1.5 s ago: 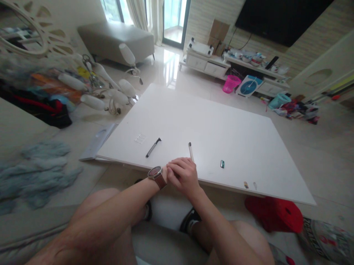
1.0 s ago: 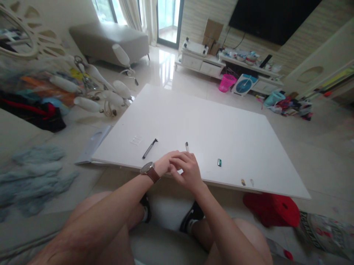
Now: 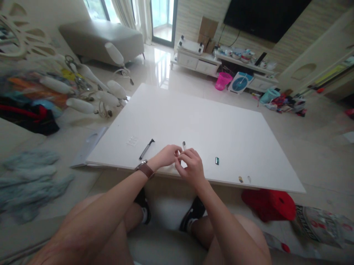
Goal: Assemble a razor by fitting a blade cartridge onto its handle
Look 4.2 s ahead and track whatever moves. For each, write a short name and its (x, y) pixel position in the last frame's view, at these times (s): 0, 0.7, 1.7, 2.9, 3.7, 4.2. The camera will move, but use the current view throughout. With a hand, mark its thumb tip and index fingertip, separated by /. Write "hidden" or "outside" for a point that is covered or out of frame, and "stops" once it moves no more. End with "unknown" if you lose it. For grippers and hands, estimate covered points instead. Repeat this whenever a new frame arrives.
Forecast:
dark razor blade cartridge: (179, 154) (186, 149) (213, 160) (223, 163) stops
left hand: (181, 159)/(182, 158) (186, 148)/(184, 149) (180, 149)/(182, 148) (186, 154)/(190, 144) (115, 174)/(119, 145) unknown
right hand: (176, 159)/(176, 163) (189, 150)/(187, 152) (212, 160)/(212, 161) (192, 166)/(195, 161) (192, 206)/(195, 192) (147, 183)/(151, 174)

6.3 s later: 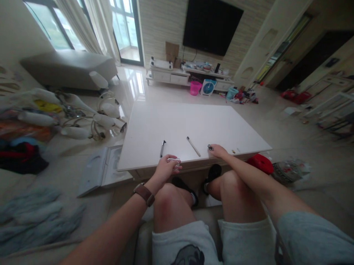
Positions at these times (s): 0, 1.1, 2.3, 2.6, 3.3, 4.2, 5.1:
dark razor blade cartridge: (210, 148) (208, 148) (179, 152) (186, 146) (179, 154) (178, 159) (178, 159)
right hand: (211, 151)/(209, 149) (210, 149)/(210, 150) (183, 153)/(182, 155) (190, 148)/(189, 149) (184, 154)/(182, 156) (182, 158)/(181, 160) (184, 156)/(182, 158)

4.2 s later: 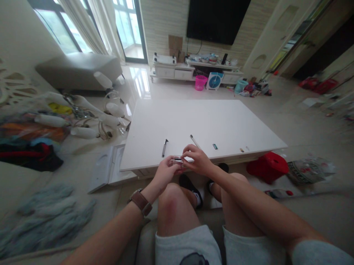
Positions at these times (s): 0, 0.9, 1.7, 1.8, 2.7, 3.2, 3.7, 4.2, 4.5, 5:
clear plastic cartridge case: (178, 162) (177, 162) (176, 163) (176, 163) (173, 160) (172, 158) (169, 155) (170, 159) stops
dark razor blade cartridge: (178, 160) (179, 160) (178, 160) (178, 161) (175, 157) (174, 156) (170, 155) stops
dark razor blade cartridge: (214, 146) (214, 146) (214, 146) (214, 146) (214, 145) (211, 143) (189, 143) (173, 153) (173, 158) (172, 161)
left hand: (184, 166)/(182, 160) (178, 158)/(179, 161) (178, 158)/(178, 161) (178, 159)/(177, 161) (173, 156)/(173, 159) (173, 156)/(173, 158) (175, 157)/(172, 155) (168, 153)/(175, 155) stops
right hand: (182, 160)/(181, 161) (185, 158)/(183, 159) (189, 152)/(188, 154) (196, 147)/(194, 148) (215, 148)/(215, 146) (214, 144)/(212, 144) (191, 144)/(189, 143) (175, 156)/(174, 155) (174, 161)/(172, 161) (174, 163)/(173, 165)

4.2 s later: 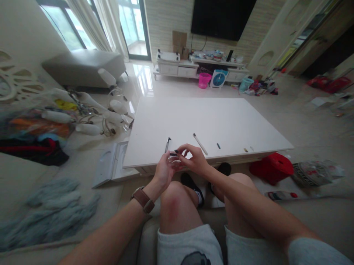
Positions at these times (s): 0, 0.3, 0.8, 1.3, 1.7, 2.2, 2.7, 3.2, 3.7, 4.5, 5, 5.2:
dark razor blade cartridge: (177, 152) (176, 157) (175, 159) (176, 159) (177, 159) (177, 160) (176, 161) (177, 158) (174, 160) (177, 159) stops
left hand: (171, 151)/(178, 154) (172, 152)/(178, 154) (173, 152)/(179, 154) (174, 154)/(178, 154) (179, 157)/(179, 154) (178, 156)/(178, 155) (177, 159)/(178, 156) (178, 163)/(178, 153) (176, 153)/(179, 154) (178, 158)/(178, 154) stops
right hand: (178, 154)/(177, 153) (177, 159)/(175, 159) (177, 161)/(176, 163) (179, 158)/(177, 159) (180, 157)/(179, 159) (181, 159)/(178, 160) (178, 158)/(176, 159) (178, 160)/(174, 159) (175, 163)/(175, 163) (179, 159)/(176, 160) stops

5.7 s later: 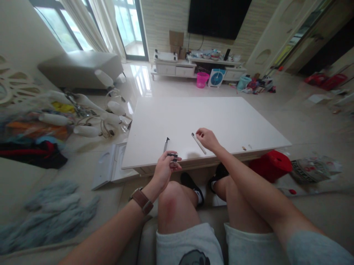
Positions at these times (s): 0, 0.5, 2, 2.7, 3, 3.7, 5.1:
dark razor blade cartridge: (217, 145) (218, 145) hidden hidden (212, 147) (187, 134) (173, 154)
left hand: (176, 157)/(176, 154) (178, 157)/(177, 153) (180, 158)/(179, 152) (181, 156)/(180, 152) (178, 155)/(179, 153) (169, 151)/(176, 151) (173, 154)/(174, 151)
right hand: (198, 138)/(197, 137) (217, 145)/(216, 144) (215, 146)/(213, 146) (215, 151)/(213, 148) (214, 152)/(211, 147) (187, 139)/(186, 138) (176, 159)/(172, 159)

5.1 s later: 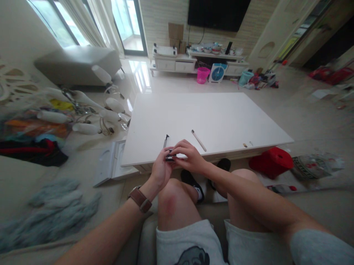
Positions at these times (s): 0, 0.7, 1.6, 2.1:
left hand: (172, 151)/(173, 149) (178, 157)/(175, 150) (171, 151)/(174, 146) (170, 151)/(173, 149)

